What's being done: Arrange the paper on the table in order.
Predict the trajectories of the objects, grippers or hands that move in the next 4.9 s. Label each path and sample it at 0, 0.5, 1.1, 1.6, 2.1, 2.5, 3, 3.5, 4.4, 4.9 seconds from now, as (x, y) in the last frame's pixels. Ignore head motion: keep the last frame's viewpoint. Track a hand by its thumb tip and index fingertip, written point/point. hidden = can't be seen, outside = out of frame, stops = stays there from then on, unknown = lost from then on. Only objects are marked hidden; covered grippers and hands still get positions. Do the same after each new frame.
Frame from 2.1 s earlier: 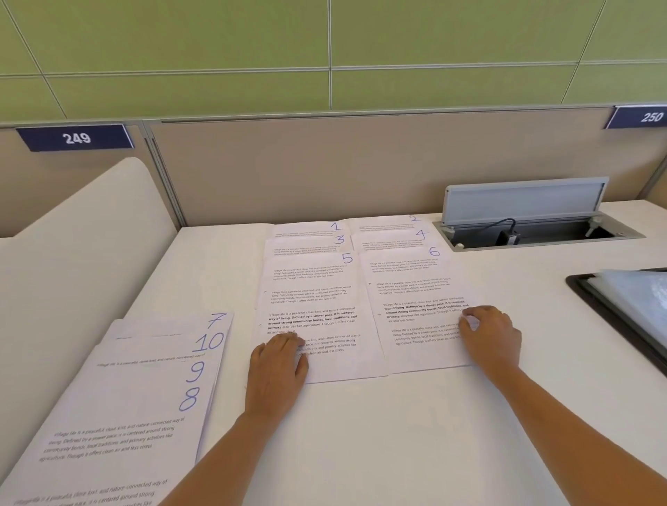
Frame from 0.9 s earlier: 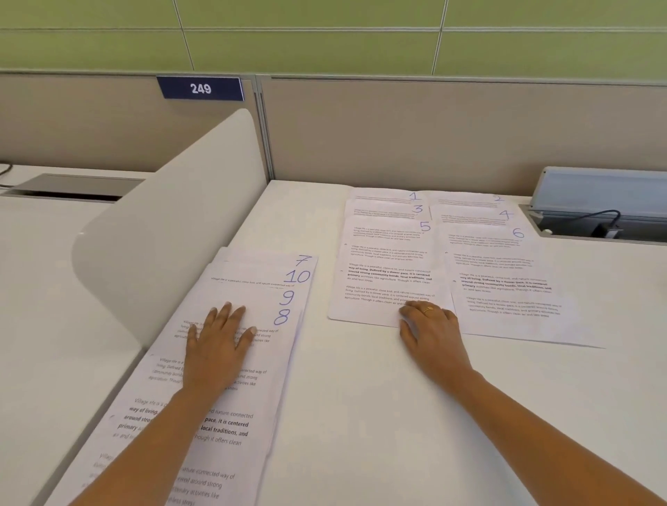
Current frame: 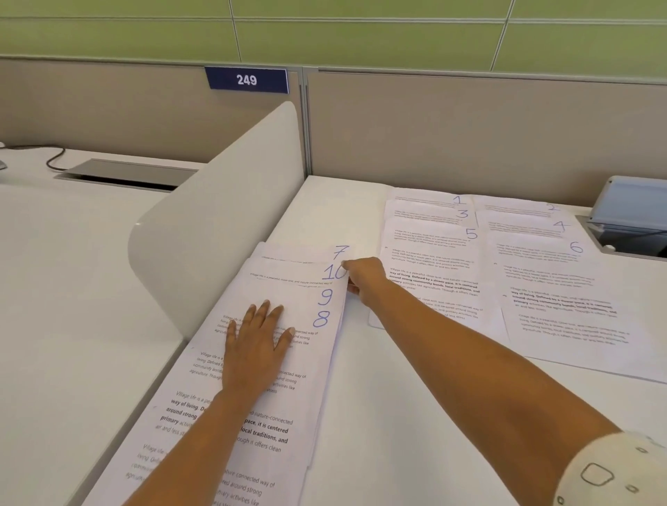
printed sheet numbered 7: (304, 252) (308, 243) (334, 236) (432, 256) (471, 283) (433, 325) (436, 311) (434, 303) (441, 302) (441, 302)
left hand: (288, 324)/(277, 298) (296, 311)/(284, 289) (294, 313)/(283, 290) (293, 316)/(281, 292) (346, 291)/(344, 289) (381, 305)/(376, 320) (378, 298)/(369, 282) (371, 306)/(365, 291) (291, 314)/(283, 297) (295, 324)/(282, 301)
right hand: (340, 269)/(342, 268) (344, 245)/(351, 247) (369, 269)/(363, 270) (493, 233)/(485, 233) (536, 270)/(531, 265) (488, 297)/(499, 297) (507, 298)/(506, 291) (500, 295)/(502, 292) (365, 314)/(359, 308) (321, 334)/(337, 323)

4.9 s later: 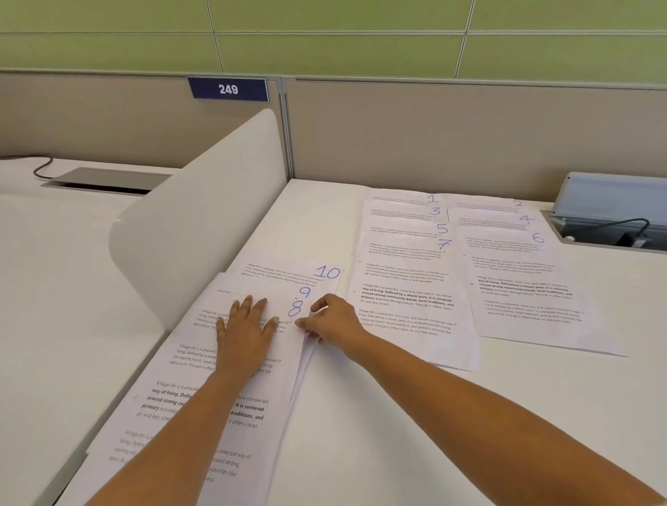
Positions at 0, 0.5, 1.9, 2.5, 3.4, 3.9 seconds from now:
printed sheet numbered 8: (208, 396) (301, 361) (557, 321) (523, 311) (533, 310) (533, 310)
printed sheet numbered 9: (266, 287) (266, 287) (266, 287) (266, 287) (266, 287) (224, 371)
left hand: (272, 315)/(261, 295) (278, 301)/(257, 283) (472, 332)/(455, 305) (468, 332)/(452, 315) (329, 312)/(333, 295) (268, 322)/(253, 297)
right hand: (296, 322)/(311, 312) (363, 284)/(366, 283) (628, 310)/(622, 308) (598, 305)/(603, 296) (425, 301)/(418, 298) (320, 308)/(319, 292)

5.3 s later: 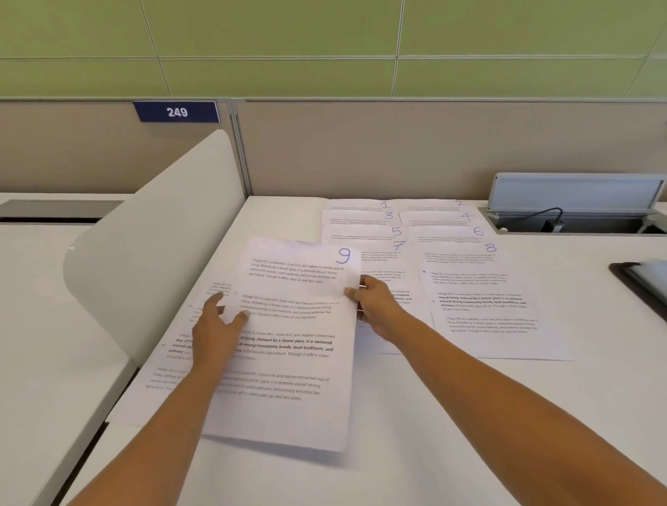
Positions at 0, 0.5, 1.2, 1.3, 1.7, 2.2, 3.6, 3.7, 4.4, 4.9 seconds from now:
printed sheet numbered 9: (292, 339) (367, 336) (376, 327) (423, 323) stops
printed sheet numbered 10: (182, 349) (182, 349) (227, 337) (227, 337) (222, 340) (218, 342) (323, 285) (360, 283) (525, 323) (514, 325)
left hand: (246, 309)/(223, 290) (312, 306)/(298, 286) (290, 317)/(274, 303) (280, 316)/(273, 301) (258, 313)/(242, 297) (255, 317)/(241, 300) (266, 275)/(245, 272) (290, 280)/(271, 272) (419, 312)/(412, 294) (429, 325)/(408, 305)
right hand: (345, 292)/(343, 284) (425, 310)/(419, 298) (425, 301)/(431, 290) (417, 296)/(420, 288) (300, 309)/(300, 305) (273, 321)/(287, 312) (371, 273)/(368, 272) (404, 269)/(401, 266) (564, 303)/(557, 295) (556, 310)/(546, 307)

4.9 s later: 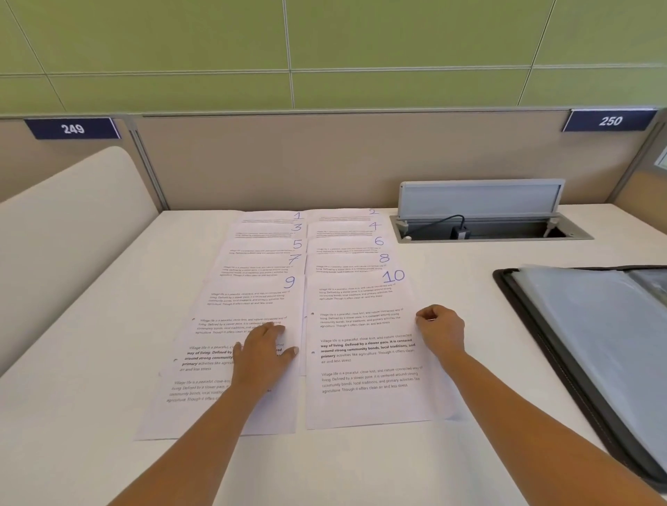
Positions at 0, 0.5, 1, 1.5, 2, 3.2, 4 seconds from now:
black zip folder with clear sleeves: (604, 349) (604, 349) (604, 349) (604, 349) (604, 349) (604, 349) outside
left hand: (294, 342)/(281, 322) (292, 342)/(281, 322) (287, 344)/(278, 324) (334, 340)/(322, 317) (414, 345)/(404, 321) (566, 339)/(539, 313) (514, 329)/(495, 299)
right hand: (423, 320)/(417, 318) (415, 325)/(412, 327) (378, 331)/(388, 316) (384, 336)/(390, 318) (478, 336)/(484, 322) (643, 349)/(642, 324) (581, 344)/(583, 316)

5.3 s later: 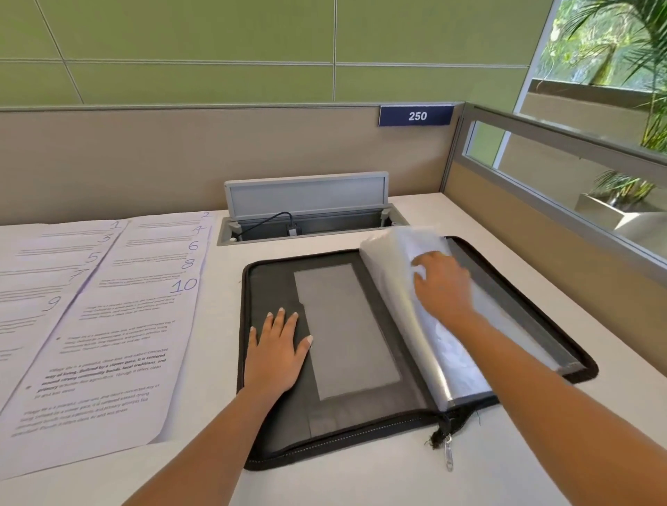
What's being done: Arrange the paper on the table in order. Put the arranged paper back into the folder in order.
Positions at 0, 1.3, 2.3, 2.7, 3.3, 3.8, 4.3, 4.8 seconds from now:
printed sheet numbered 1: (83, 226) (83, 226) (83, 226) (80, 229) (88, 230) (79, 212) (98, 214) (135, 174)
black zip folder with clear sleeves: (401, 334) (397, 350) stops
left hand: (308, 332)/(294, 306) (280, 330)/(274, 310) (60, 254)/(51, 244) (55, 261)/(45, 250) (55, 260)/(44, 249) (51, 261)/(41, 250) stops
right hand: (419, 270)/(412, 260) (338, 312)/(343, 302) (100, 235)/(112, 229) (94, 233)/(113, 220) (96, 229)/(116, 217) (97, 203)/(96, 206) (103, 231)/(114, 227) (143, 158)/(154, 156)

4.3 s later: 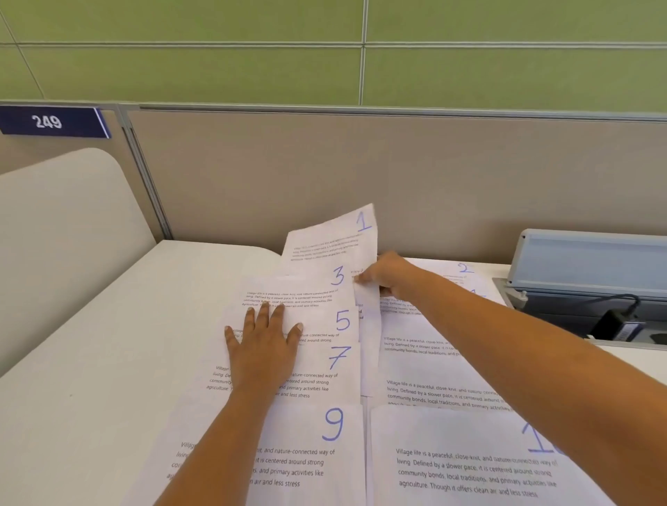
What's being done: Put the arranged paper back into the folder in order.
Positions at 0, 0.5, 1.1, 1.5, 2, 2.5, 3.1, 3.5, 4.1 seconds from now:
printed sheet numbered 1: (336, 250) (416, 207) (663, 203) outside outside outside outside outside outside
left hand: (296, 321)/(277, 297) (295, 324)/(279, 301) (544, 262)/(489, 245) outside outside outside outside outside outside
right hand: (354, 281)/(358, 273) (458, 190)/(462, 186) outside outside outside outside outside outside outside

